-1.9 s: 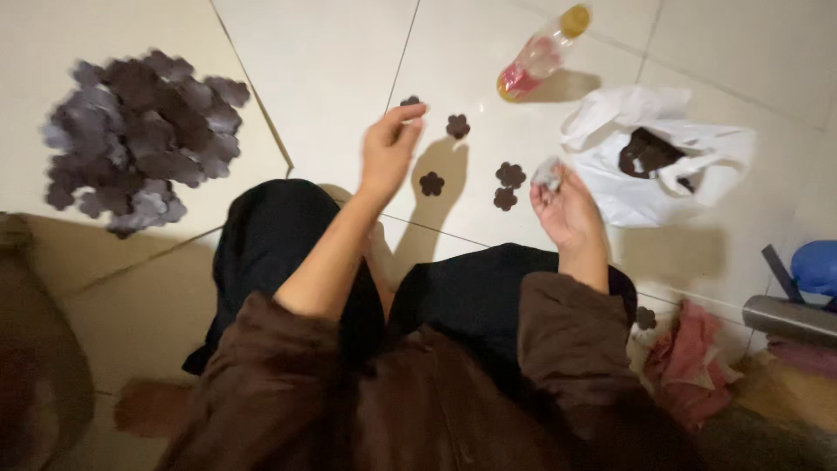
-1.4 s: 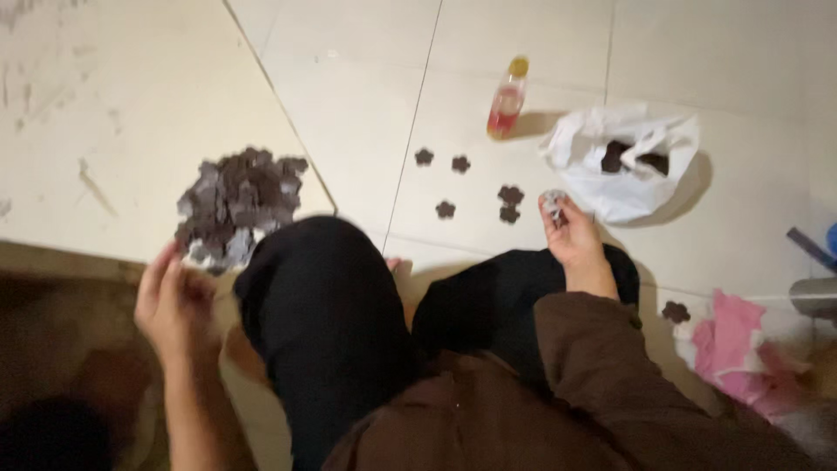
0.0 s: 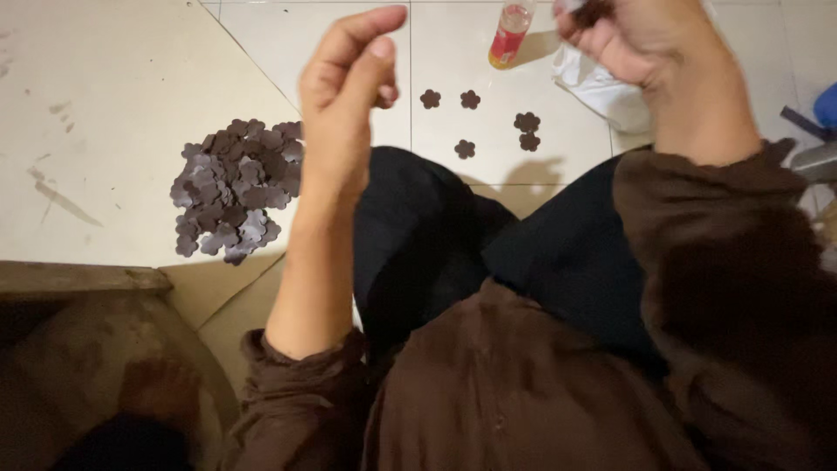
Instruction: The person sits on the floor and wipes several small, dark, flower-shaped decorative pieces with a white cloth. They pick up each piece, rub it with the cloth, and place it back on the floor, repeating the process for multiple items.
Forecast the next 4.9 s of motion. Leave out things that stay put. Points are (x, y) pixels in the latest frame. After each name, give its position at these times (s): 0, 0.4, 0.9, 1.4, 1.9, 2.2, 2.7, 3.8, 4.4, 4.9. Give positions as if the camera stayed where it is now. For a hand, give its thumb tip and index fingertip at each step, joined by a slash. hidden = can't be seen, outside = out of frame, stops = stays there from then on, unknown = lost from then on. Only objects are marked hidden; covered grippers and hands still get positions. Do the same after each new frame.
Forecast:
small white cloth: hidden (495, 60) (494, 110) (497, 126) (492, 133) (496, 137) (507, 132) (500, 121) (517, 116) (500, 108)
left hand: (383, 51)/(395, 23) (499, 71)/(480, 63) (504, 114)/(499, 116) (496, 131)/(495, 131) (492, 136)/(497, 130) (491, 131)/(493, 127) (497, 127)/(486, 126) (502, 121)/(501, 113) (504, 122)/(495, 129) (506, 115)/(501, 125)

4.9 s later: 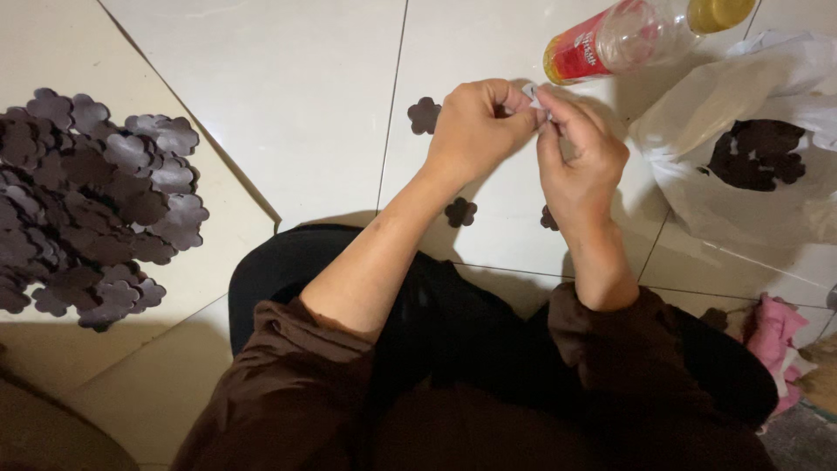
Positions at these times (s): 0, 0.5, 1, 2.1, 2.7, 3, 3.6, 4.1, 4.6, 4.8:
small white cloth: (534, 99) (528, 95) (543, 109) (549, 99) (545, 131) (556, 111) (520, 124) (495, 127) (496, 122) (509, 128)
left hand: (539, 113)/(526, 121) (531, 94)/(516, 111) (534, 111)/(512, 132) (537, 91)/(557, 84) (541, 116)/(549, 97) (511, 111)/(525, 96) (471, 190)/(496, 139) (487, 201)/(492, 168) (500, 198)/(500, 151) (495, 206)/(501, 138)
right hand: (546, 121)/(548, 90) (554, 120)/(587, 63) (551, 117)/(560, 103) (564, 117)/(566, 95) (548, 150)/(558, 111) (559, 120)/(569, 107) (519, 127)/(523, 116) (499, 129)/(503, 123) (496, 128)/(502, 122) (509, 129)/(520, 122)

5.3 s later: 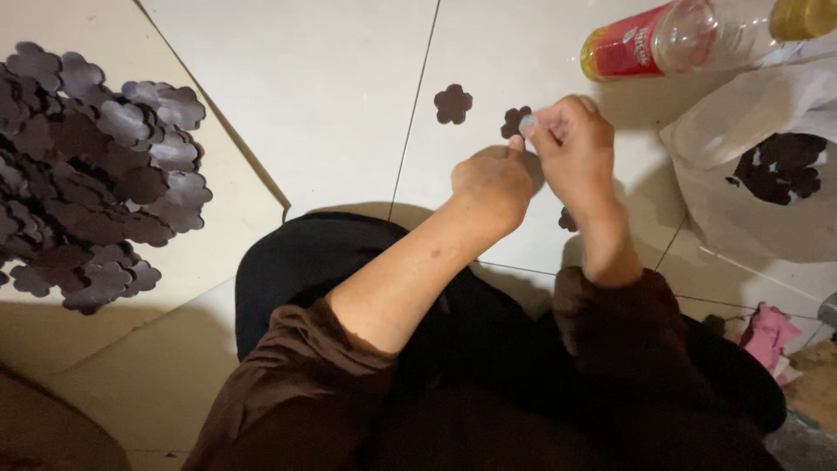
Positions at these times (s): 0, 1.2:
left hand: (503, 200)/(511, 131) (513, 120)/(519, 99)
right hand: (527, 123)/(541, 119) (518, 142)/(529, 142)

